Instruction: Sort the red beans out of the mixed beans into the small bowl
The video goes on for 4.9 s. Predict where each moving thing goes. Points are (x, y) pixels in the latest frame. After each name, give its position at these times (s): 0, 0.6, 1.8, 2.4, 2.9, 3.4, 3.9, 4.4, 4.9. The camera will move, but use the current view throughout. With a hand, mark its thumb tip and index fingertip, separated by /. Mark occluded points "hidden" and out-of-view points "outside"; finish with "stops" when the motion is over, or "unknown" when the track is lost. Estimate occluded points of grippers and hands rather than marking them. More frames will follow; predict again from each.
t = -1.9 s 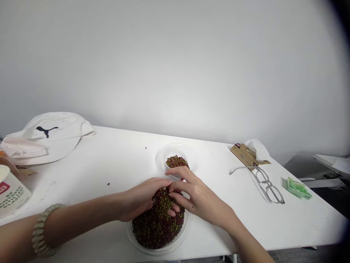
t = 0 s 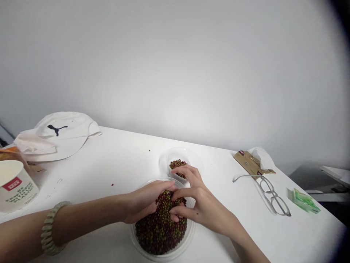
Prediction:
right hand: (174, 212)/(176, 211) (177, 206)/(177, 207) (178, 205)/(178, 208) (194, 165)/(193, 166) (177, 202)/(178, 201) (176, 210)/(176, 213) (188, 180)/(185, 181) (195, 163)/(191, 163) (190, 165)/(193, 169)

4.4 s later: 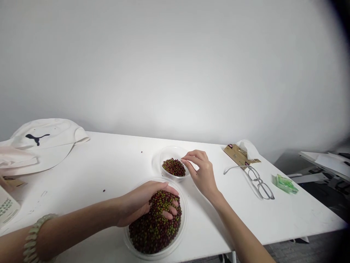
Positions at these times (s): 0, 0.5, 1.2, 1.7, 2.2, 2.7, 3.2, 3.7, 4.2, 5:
handful of mixed red and green beans: (162, 202) (162, 202) (162, 203) (161, 202) (155, 201) (161, 201) (162, 201) (162, 202) (157, 203) (161, 202)
left hand: (170, 185)/(179, 196) (173, 189)/(179, 197) (174, 190)/(180, 199) (167, 179)/(177, 196) (170, 186)/(175, 193) (168, 184)/(178, 196) (169, 184)/(178, 195) (168, 181)/(178, 195) (170, 185)/(177, 202) (170, 184)/(179, 194)
right hand: (185, 161)/(181, 161) (181, 163)/(184, 167) (183, 161)/(187, 165) (178, 172)/(177, 171) (164, 207)/(163, 212) (183, 165)/(179, 164) (184, 158)/(183, 162) (185, 160)/(183, 155) (168, 202)/(170, 208) (186, 155)/(185, 155)

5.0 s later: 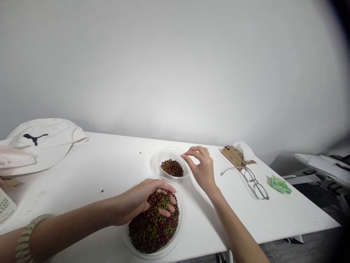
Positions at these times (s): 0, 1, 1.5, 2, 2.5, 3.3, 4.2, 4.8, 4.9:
handful of mixed red and green beans: hidden hidden (164, 202) (158, 196) (162, 197) (162, 197) (161, 198) (158, 198) (159, 198)
left hand: (169, 183)/(177, 193) (155, 238)/(177, 231) (176, 214)/(181, 210) (166, 177)/(175, 188) (165, 178)/(175, 190) (165, 180)/(174, 193) (166, 181)/(176, 193) stops
right hand: (184, 156)/(183, 156) (167, 189)/(162, 188) (170, 183)/(162, 184) (167, 200)/(164, 193) (180, 169)/(178, 170) (185, 158)/(184, 156) (181, 169)/(179, 169) (167, 197)/(165, 196) (167, 197)/(165, 197)

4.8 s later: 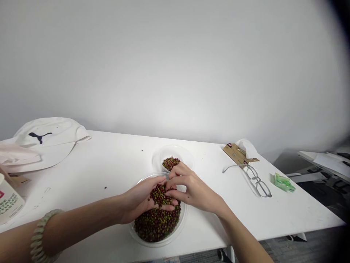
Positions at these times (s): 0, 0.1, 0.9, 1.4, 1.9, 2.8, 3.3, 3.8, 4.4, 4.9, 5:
left hand: (169, 178)/(178, 187) (169, 178)/(178, 187) (168, 178)/(174, 190) (168, 179)/(176, 189) (171, 180)/(175, 188) (169, 180)/(174, 188) (167, 178)/(176, 189) (170, 181)/(177, 187) (178, 201)/(185, 206) (163, 211)/(189, 203) (164, 212)/(191, 197)
right hand: (168, 194)/(166, 193) (168, 194)/(166, 194) (170, 194)/(167, 190) (171, 186)/(167, 181) (165, 195)/(162, 195) (170, 198)/(166, 196) (179, 168)/(177, 166) (169, 200)/(165, 197) (184, 161)/(181, 158) (179, 166)/(175, 163) (179, 165)/(175, 164)

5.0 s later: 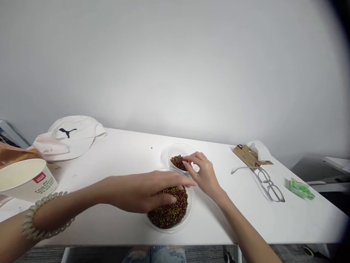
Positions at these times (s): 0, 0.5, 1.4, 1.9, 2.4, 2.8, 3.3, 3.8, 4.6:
handful of mixed red and green beans: hidden hidden hidden hidden hidden hidden (180, 196) (177, 186) (177, 186)
left hand: (174, 199)/(199, 189) (176, 220)/(210, 216) (140, 167)/(139, 166) (157, 148)/(154, 148) (165, 145)/(163, 147) (184, 196)/(186, 196) (184, 201)/(189, 205) (182, 174)/(189, 183) (181, 174)/(187, 184)
right hand: (187, 162)/(183, 160) (188, 163)/(184, 161) (189, 164)/(184, 162) (192, 160)/(187, 159) (190, 161)/(186, 160) (189, 162)/(185, 161) (188, 162)/(184, 162) (188, 165)/(184, 165) (187, 172)/(184, 170)

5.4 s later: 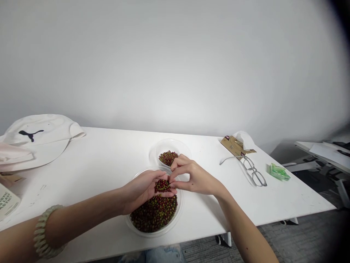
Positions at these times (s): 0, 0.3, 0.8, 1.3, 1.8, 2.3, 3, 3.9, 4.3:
right hand: (173, 185)/(170, 185) (174, 186)/(169, 184) (174, 187)/(171, 186) (172, 183)/(169, 182) (173, 172)/(170, 170) (169, 187)/(165, 185) (176, 158)/(174, 155) (167, 188)/(165, 187) (176, 160)/(174, 156)

